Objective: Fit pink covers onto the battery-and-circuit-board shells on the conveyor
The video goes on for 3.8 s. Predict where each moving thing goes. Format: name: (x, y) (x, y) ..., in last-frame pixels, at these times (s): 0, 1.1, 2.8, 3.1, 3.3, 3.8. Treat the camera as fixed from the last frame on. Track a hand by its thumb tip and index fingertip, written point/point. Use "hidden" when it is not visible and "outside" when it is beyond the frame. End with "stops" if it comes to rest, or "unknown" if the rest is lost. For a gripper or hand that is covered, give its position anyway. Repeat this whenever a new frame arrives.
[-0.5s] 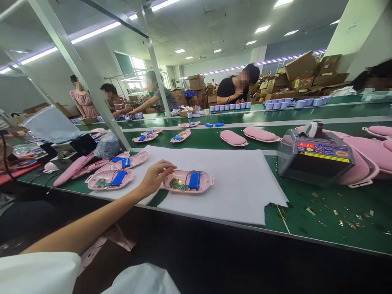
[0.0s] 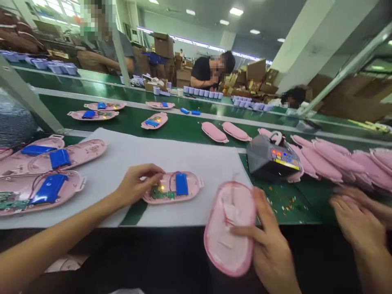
pink oval cover with wires: hidden (173, 169) hidden (165, 168) (169, 167) (151, 169)
left hand: (163, 175)/(162, 177) (150, 169)/(155, 171) unknown

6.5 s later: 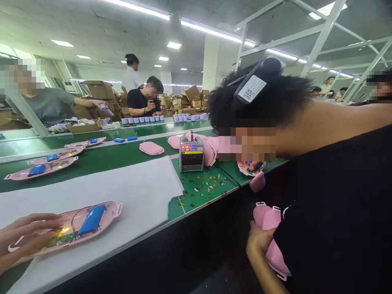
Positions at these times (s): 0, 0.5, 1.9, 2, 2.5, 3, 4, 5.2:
pink oval cover with wires: hidden (199, 283) (137, 191) (131, 191) (110, 191) (85, 198) (4, 221) (41, 215)
pink shell with battery and circuit board: (72, 228) (72, 228) (72, 228) (70, 234) (63, 238) (43, 248) (43, 253) (43, 253)

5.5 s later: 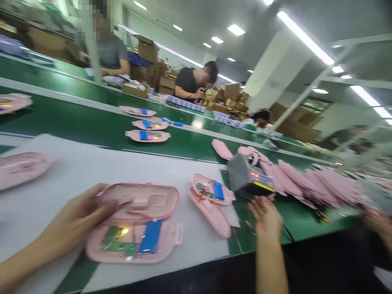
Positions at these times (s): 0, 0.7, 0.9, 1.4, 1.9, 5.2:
pink oval cover with wires: (140, 201) (113, 205) (116, 206) (109, 208) (119, 212) hidden
pink shell with battery and circuit board: (213, 189) (213, 189) (213, 189) (213, 189) hidden (209, 201)
left hand: (124, 204)/(123, 199) (109, 203)/(119, 203) (110, 207)/(121, 202) (108, 206)/(113, 208) (111, 210)/(117, 205) (201, 213)/(197, 195)
right hand: (262, 196)/(263, 202) (121, 197)/(120, 204) (121, 196)/(126, 202) (113, 199)/(119, 205) (120, 200)/(120, 198) unknown

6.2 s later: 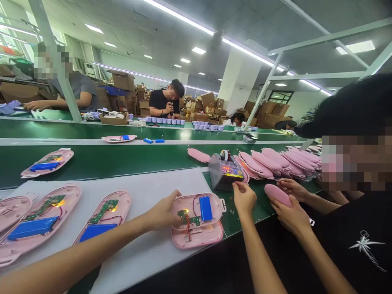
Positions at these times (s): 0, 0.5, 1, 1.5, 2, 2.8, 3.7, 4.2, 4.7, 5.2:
pink shell with battery and circuit board: (197, 211) (196, 213) (194, 210) (195, 211) (195, 208) (192, 213) (156, 210) (161, 213) (173, 211) (189, 217)
right hand: (234, 184)/(234, 186) (242, 186)/(238, 173) (237, 185)/(237, 187) (233, 179)/(233, 181) (231, 196)/(233, 200) (230, 178)/(232, 182) unknown

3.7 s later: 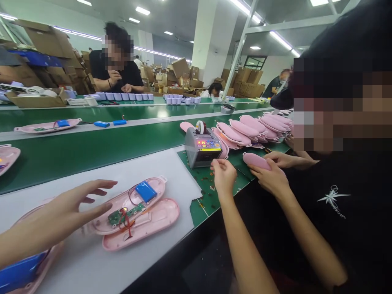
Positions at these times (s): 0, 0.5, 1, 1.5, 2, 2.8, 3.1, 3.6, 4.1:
pink shell with battery and circuit board: (129, 205) (136, 208) (149, 202) (166, 205) (168, 198) (167, 198) (153, 205) (118, 224) (127, 219)
pink oval cover with wires: (144, 225) (144, 225) (144, 225) (144, 225) (144, 225) (126, 242) (126, 231) (138, 185) (154, 183)
small piece of amber tape: hidden hidden hidden hidden hidden (150, 160) (144, 158) (133, 155) (133, 150)

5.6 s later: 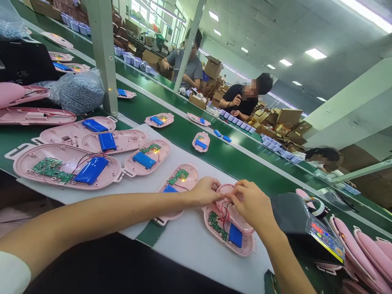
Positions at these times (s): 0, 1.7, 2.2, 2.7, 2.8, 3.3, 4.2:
pink oval cover with wires: hidden hidden hidden hidden outside (227, 234) (245, 236)
right hand: (231, 192)/(238, 199) outside unknown

